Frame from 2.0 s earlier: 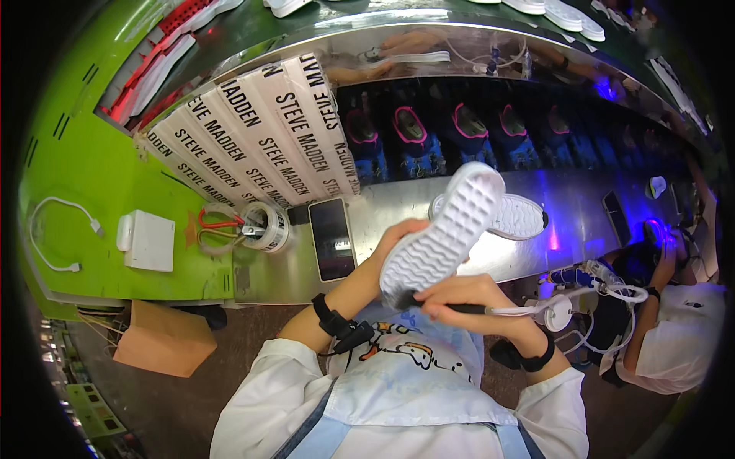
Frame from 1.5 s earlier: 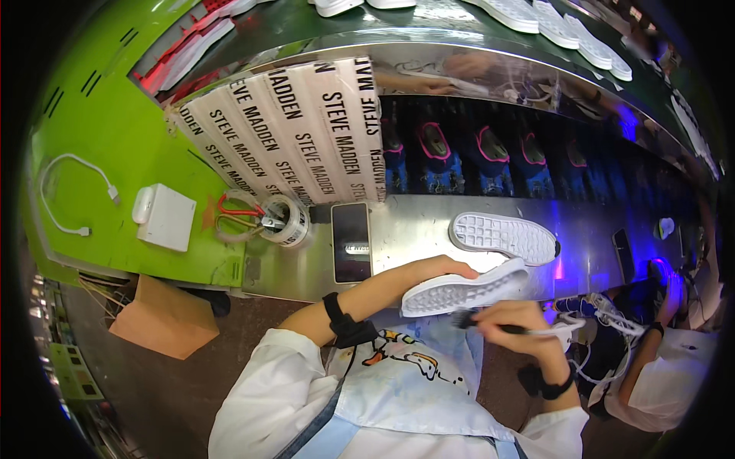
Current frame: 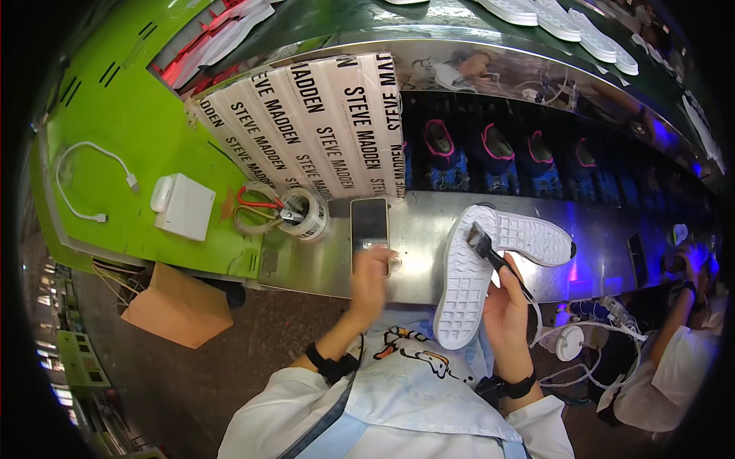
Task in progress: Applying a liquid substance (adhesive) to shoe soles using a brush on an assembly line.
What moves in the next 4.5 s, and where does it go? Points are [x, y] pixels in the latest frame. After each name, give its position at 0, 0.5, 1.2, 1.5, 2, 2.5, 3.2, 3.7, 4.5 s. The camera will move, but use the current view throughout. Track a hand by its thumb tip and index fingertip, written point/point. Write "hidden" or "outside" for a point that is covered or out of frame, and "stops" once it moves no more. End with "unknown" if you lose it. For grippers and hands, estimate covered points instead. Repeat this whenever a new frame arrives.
black glue brush with tube: [496, 258] [510, 262] [457, 311] [468, 319] [489, 303] [452, 327] [488, 329] [562, 280] [582, 274]
white shoe sole: [465, 277] [475, 277] [461, 228] [486, 278] [466, 258] [460, 245] [490, 291] [296, 51] [241, 34]
left hand: [378, 262]/[387, 252] [349, 260]/[359, 257] [429, 222]/[467, 219] [473, 258]/[491, 269] [447, 247]/[487, 247] [440, 235]/[483, 237] [494, 274]/[502, 286] [344, 60]/[387, 50] outside/[313, 3]
right hand: [505, 273]/[502, 254] [519, 274]/[515, 255] [456, 318]/[449, 303] [462, 329]/[452, 318] [483, 313]/[481, 295] [443, 332]/[436, 318] [480, 338]/[476, 330] [591, 312]/[572, 295] [580, 292]/[586, 269]

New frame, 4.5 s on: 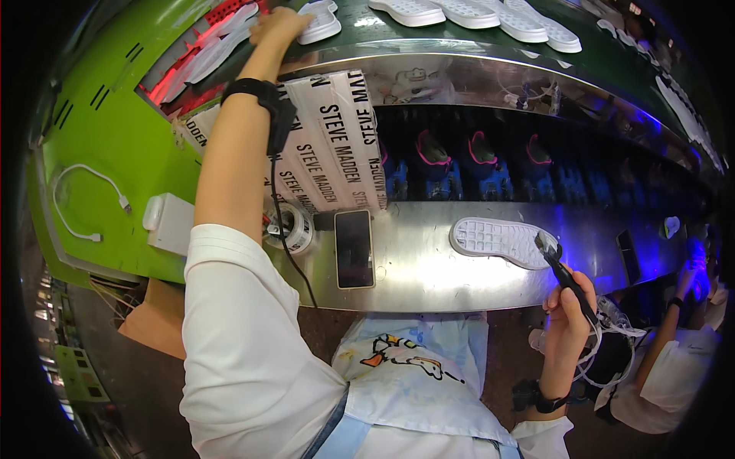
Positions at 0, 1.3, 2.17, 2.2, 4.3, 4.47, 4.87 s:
black glue brush with tube: [565, 277] [475, 253] [454, 347] [455, 348] [534, 304] [552, 275] [545, 268]
white shoe sole: [318, 22] [444, 265] [459, 306] [457, 312] [458, 245] [295, 57] [212, 55]
white shoe sole: [408, 10] [408, 10] [408, 10] [408, 10] [408, 10] [408, 10] [318, 15]
left hand: [310, 12]/[289, 17] [413, 264]/[445, 259] [459, 285]/[464, 297] [460, 288]/[464, 301] [457, 234]/[467, 233] [293, 87]/[334, 68] [313, 18]/[314, 29]
right hand: [564, 295]/[569, 271] [483, 268]/[479, 250] [448, 355]/[435, 346] [449, 354]/[435, 346] [521, 302]/[511, 302] [573, 286]/[560, 286] [537, 283]/[545, 256]

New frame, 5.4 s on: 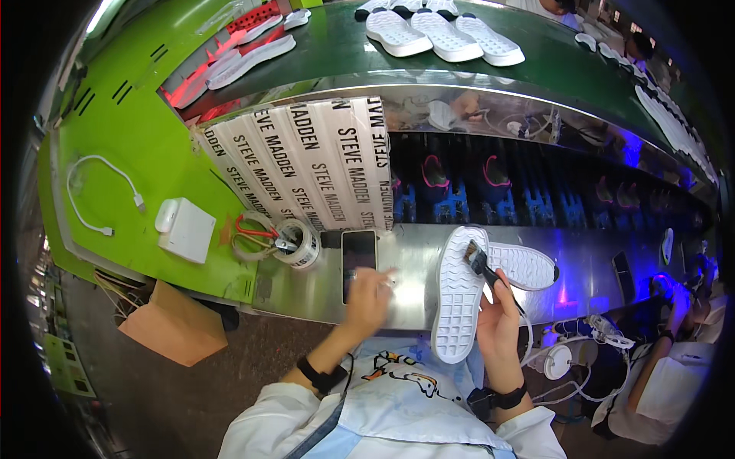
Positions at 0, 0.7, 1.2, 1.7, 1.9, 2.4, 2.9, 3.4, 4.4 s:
black glue brush with tube: [490, 274] [489, 272] [435, 342] [459, 348] [485, 342] [500, 302] [480, 293] [446, 334] [485, 337]
white shoe sole: [459, 295] [454, 288] [440, 261] [446, 327] [443, 325] [471, 294] [446, 272] [440, 260] [459, 302]
left hand: [386, 288]/[386, 276] [412, 274]/[441, 271] [411, 261]/[446, 260] [458, 311]/[463, 323] [427, 284]/[444, 310] [347, 290]/[349, 283] [426, 264]/[463, 259] [422, 248]/[460, 244] [476, 289]/[481, 296]
right hand: [500, 285]/[495, 268] [497, 285]/[493, 266] [425, 347]/[421, 334] [454, 363]/[441, 355] [480, 352]/[471, 337] [507, 310]/[498, 291] [473, 302]/[477, 283] [433, 343]/[431, 328] [480, 339]/[472, 340]

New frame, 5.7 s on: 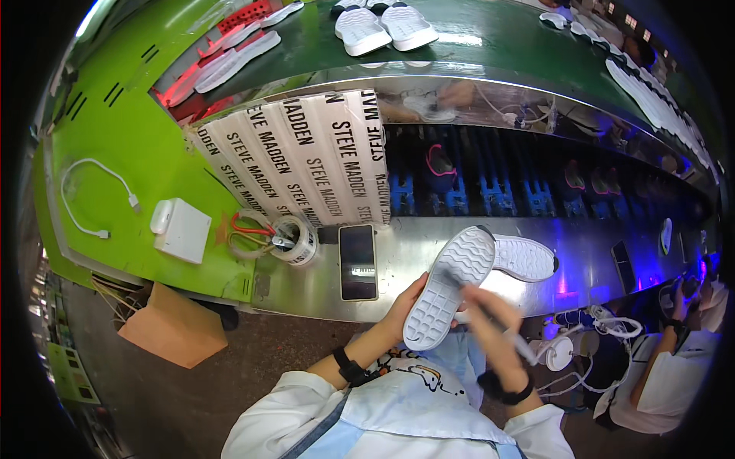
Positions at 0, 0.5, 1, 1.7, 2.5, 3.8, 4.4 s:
black glue brush with tube: [482, 308] [446, 333] [494, 332] [476, 310] [494, 334] [483, 314] [460, 313]
white shoe sole: [449, 287] [451, 259] [449, 303] [453, 245] [483, 297] [233, 67] [233, 67]
white shoe sole: [361, 31] [361, 31] [361, 31] [361, 31] [361, 31] [399, 237] [443, 252]
left hand: [422, 275]/[455, 280] [424, 245]/[458, 256] [451, 273]/[462, 299] [423, 239]/[468, 241] [487, 272]/[496, 279] [371, 232]/[409, 226] [414, 241]/[454, 249]
right hand: [469, 302]/[468, 287] [438, 341]/[428, 330] [484, 344]/[476, 333] [453, 316]/[446, 305] [479, 335]/[476, 327] [482, 326]/[482, 307] [443, 331]/[436, 320]

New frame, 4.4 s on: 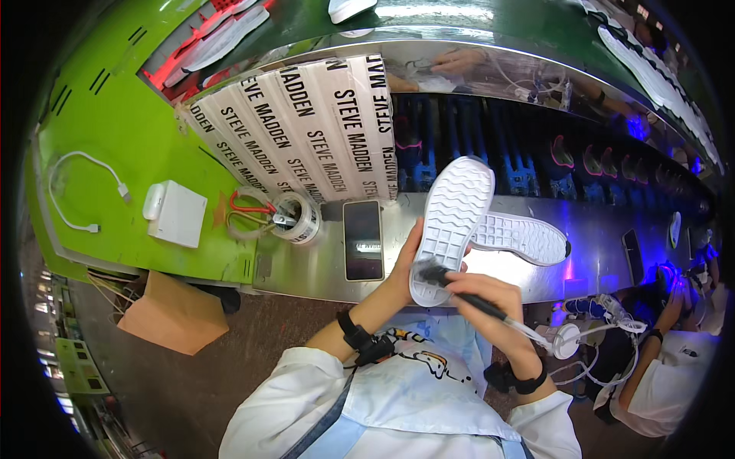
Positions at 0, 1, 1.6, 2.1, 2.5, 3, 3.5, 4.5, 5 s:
black glue brush with tube: [469, 296] [462, 304] [466, 307] [479, 329] [531, 289] [553, 267] [492, 311] [467, 314] [479, 264]
white shoe sole: [451, 231] [453, 255] [456, 229] [486, 280] [477, 252] [211, 43] stops
white shoe sole: [350, 8] [350, 8] [350, 8] [350, 8] [350, 8] [309, 11] [449, 229] [444, 285] [462, 243]
left hand: [420, 219]/[462, 227] [435, 244]/[475, 242] [425, 215]/[473, 220] [490, 257]/[500, 267] [462, 250]/[479, 254] [302, 14]/[280, 20] [408, 225]/[441, 223] [476, 269]/[472, 287] [430, 232]/[471, 226]
right hand: [450, 316]/[443, 303] [461, 300]/[460, 287] [459, 302]/[449, 307] [467, 333]/[464, 326] [526, 299]/[515, 300] [545, 283]/[555, 269] [500, 315]/[503, 299] [467, 322]/[456, 312] [463, 278]/[465, 263]

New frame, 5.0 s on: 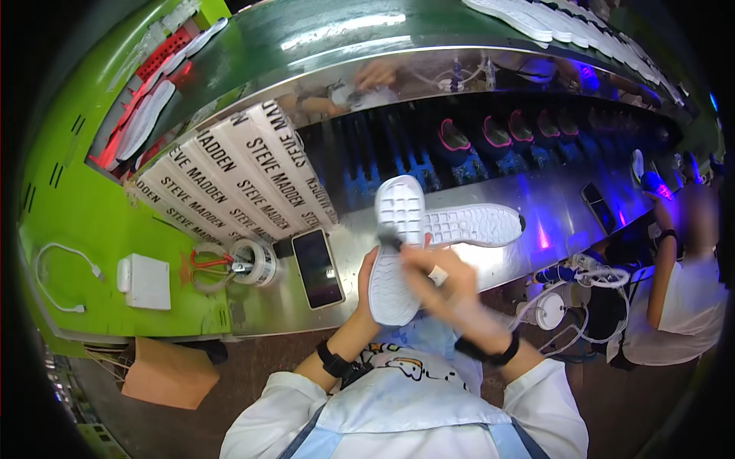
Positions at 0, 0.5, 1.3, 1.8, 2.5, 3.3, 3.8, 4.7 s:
black glue brush with tube: [419, 266] [424, 303] [459, 309] [509, 263] [494, 247] [476, 233] [473, 244] [475, 245]
white shoe sole: [396, 250] [387, 232] [428, 273] [200, 107] [147, 139] stops
left hand: [371, 246]/[410, 231] [364, 224]/[414, 217] [438, 253]/[448, 257] [251, 133]/[288, 107] [303, 281]/[301, 267] [292, 276]/[288, 261] [291, 278]/[293, 265] [299, 277]/[306, 268]
right hand: [407, 282]/[405, 268] [412, 302]/[405, 302] [447, 320]/[441, 317] [547, 274]/[516, 276] [523, 256]/[500, 250] [486, 244]/[476, 238] [472, 252]/[468, 240] [472, 251]/[467, 238]

